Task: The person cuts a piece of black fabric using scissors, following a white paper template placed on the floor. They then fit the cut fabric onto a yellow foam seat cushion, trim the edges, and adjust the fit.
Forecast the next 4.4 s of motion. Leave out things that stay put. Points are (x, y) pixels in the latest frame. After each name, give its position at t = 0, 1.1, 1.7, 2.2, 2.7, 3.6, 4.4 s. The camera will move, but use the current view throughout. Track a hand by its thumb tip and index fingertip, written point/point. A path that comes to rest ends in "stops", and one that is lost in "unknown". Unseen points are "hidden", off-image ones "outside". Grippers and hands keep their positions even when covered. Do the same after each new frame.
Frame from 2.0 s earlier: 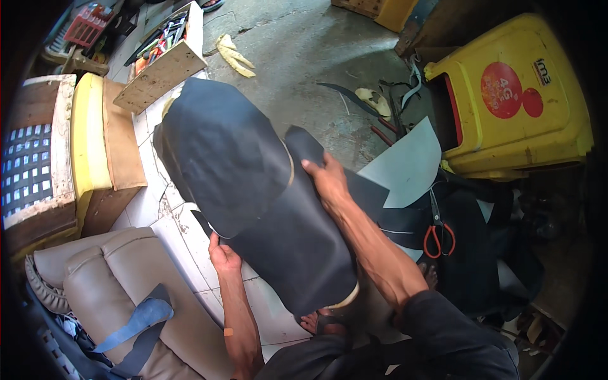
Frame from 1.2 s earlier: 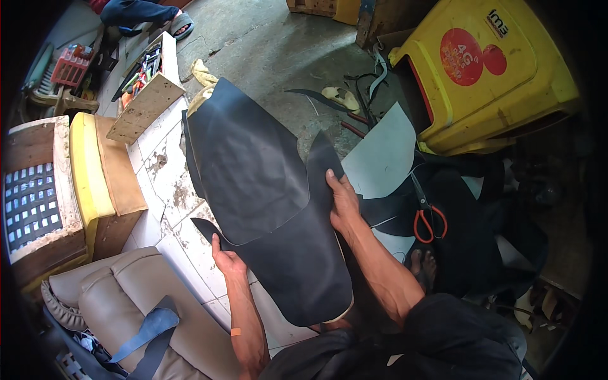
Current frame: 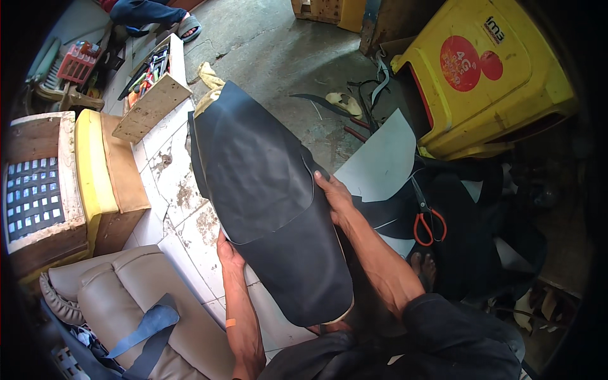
black fabric panel with pointed flaps: (298, 268) (305, 246) (287, 239) (290, 244) (294, 243) (288, 238) (303, 273)
black fabric panel with curved edge: (252, 163) (251, 139) (248, 127) stops
yellow foam seat cushion: (273, 209) (281, 192) (273, 218) stops
left hand: (222, 223)/(234, 215) (230, 191)/(237, 188) (288, 276)/(288, 274) (293, 273)/(287, 280) (291, 274)/(284, 280) (251, 228)/(255, 231) (273, 262)/(272, 263)
right hand: (316, 171)/(310, 172) (336, 131)/(340, 133) (340, 242)/(351, 244) (343, 244)/(353, 245) (341, 246)/(350, 246) (328, 177)/(331, 180) (348, 197)/(348, 199)

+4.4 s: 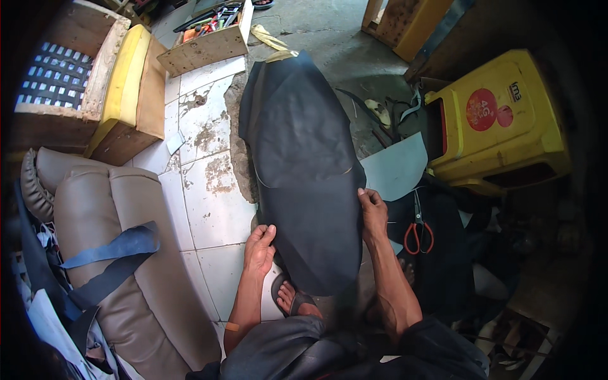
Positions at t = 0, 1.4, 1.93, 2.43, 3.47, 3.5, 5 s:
black fabric panel with curved edge: (298, 123) (294, 120) (293, 115) (293, 107) (297, 127) (299, 127) (303, 126)
left hand: (272, 227)/(271, 228) (263, 157)/(257, 164) (272, 173)/(276, 181) (247, 142)/(257, 147) (256, 168)/(253, 174) (255, 168)/(253, 174) (241, 148)/(243, 147)
right hand: (361, 189)/(358, 192) (344, 143)/(358, 145) (340, 116)/(342, 115) (351, 122)/(351, 121) (350, 150)/(359, 159) (350, 151)/(359, 159) (342, 118)/(350, 118)

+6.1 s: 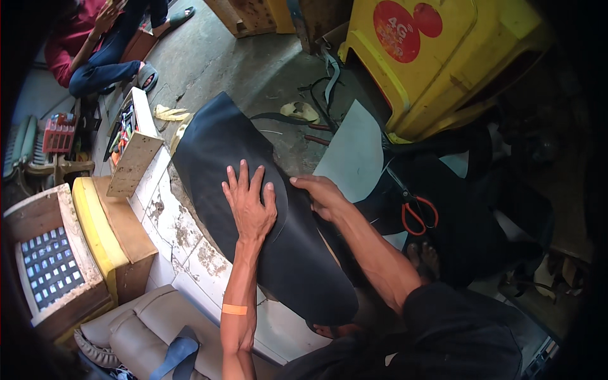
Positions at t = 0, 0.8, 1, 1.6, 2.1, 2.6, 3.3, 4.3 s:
black fabric panel with pointed flaps: (304, 261) (302, 262) (304, 262) (303, 265) (304, 266) (304, 268) (306, 269) (310, 276)
black fabric panel with curved edge: (224, 160) (224, 160) (224, 160) (224, 160) (224, 160) (224, 160) (224, 160) (220, 184)
left hand: (268, 187)/(259, 169) (283, 197)/(270, 175) (283, 196)/(269, 175) (281, 201)/(270, 178) (283, 201)/(274, 181) (287, 207)/(279, 184) (289, 215)/(283, 201) (325, 217)/(314, 189)
right hand: (294, 179)/(296, 177) (310, 170)/(309, 156) (314, 169)/(313, 156) (289, 176)/(287, 167) (301, 175)/(301, 167) (290, 174)/(287, 165) (288, 175)/(285, 168) (210, 139)/(219, 117)

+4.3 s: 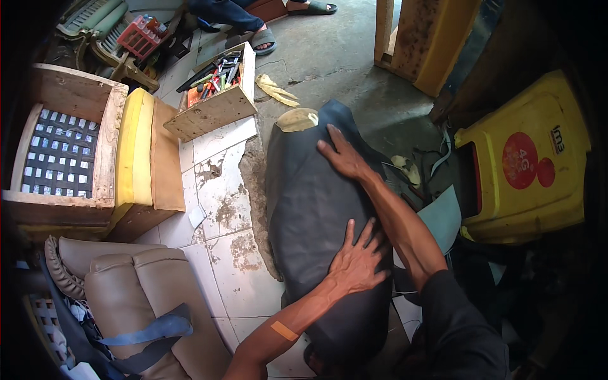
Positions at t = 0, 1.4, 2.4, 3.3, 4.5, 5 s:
black fabric panel with pointed flaps: (348, 315) (340, 280) (344, 305) (347, 307) stops
black fabric panel with curved edge: (317, 195) (333, 216) stops
left hand: (389, 271)/(389, 242) (298, 267)/(290, 262) (308, 285)/(304, 286) (292, 276)/(284, 262) (281, 252)/(286, 246) (288, 245)/(297, 243)
right hand: (319, 143)/(331, 126) (377, 268)/(394, 251) (381, 282)/(393, 263) (396, 248)/(412, 223) (387, 232)/(403, 219) (393, 225)/(396, 220)

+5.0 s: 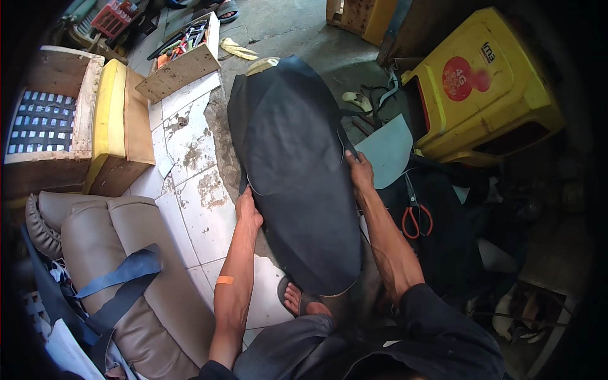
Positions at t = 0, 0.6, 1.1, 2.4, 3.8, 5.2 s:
black fabric panel with pointed flaps: (312, 237) (316, 234) (314, 235) (309, 192) (308, 193) (316, 177)
black fabric panel with curved edge: (291, 127) (287, 124) (290, 121) (285, 90) stops
yellow foam seat cushion: (300, 177) (301, 176) (303, 175) (302, 136) stops
orange-handled scissors: (414, 205) (414, 205) (414, 205) (414, 205) (414, 205) (342, 262)
left hand: (251, 181)/(260, 181) (270, 182)/(246, 177) (261, 184)/(243, 178) (282, 215)/(275, 218) (288, 223)/(284, 229) (348, 216)/(349, 203)
right hand: (348, 150)/(352, 151) (337, 164)/(351, 155) (342, 151)/(342, 148) (351, 205)/(353, 205) (355, 206)/(355, 208) (324, 267)/(337, 265)

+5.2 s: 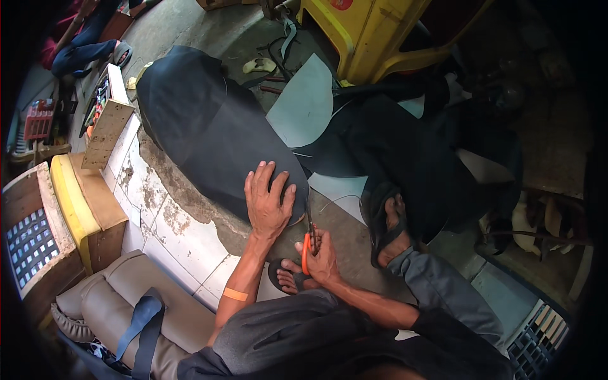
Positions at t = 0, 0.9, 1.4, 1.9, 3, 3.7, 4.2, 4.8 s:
orange-handled scissors: (310, 234) (319, 210) (319, 208) (318, 202) (312, 185) (333, 175) (319, 232) (308, 230)
left hand: (291, 187)/(285, 174) (295, 191)/(292, 175) (294, 192)/(292, 176) (295, 193)/(292, 177) (297, 194)/(294, 178) (262, 195)/(257, 182) (252, 223)/(260, 212) (252, 223)/(260, 211)
right hand: (296, 245)/(312, 236) (312, 222)/(319, 220) (314, 218)/(321, 217) (314, 213)/(321, 214) (309, 196)/(319, 198) (324, 191)/(328, 193) (330, 245)/(333, 229) (314, 241)/(321, 226)

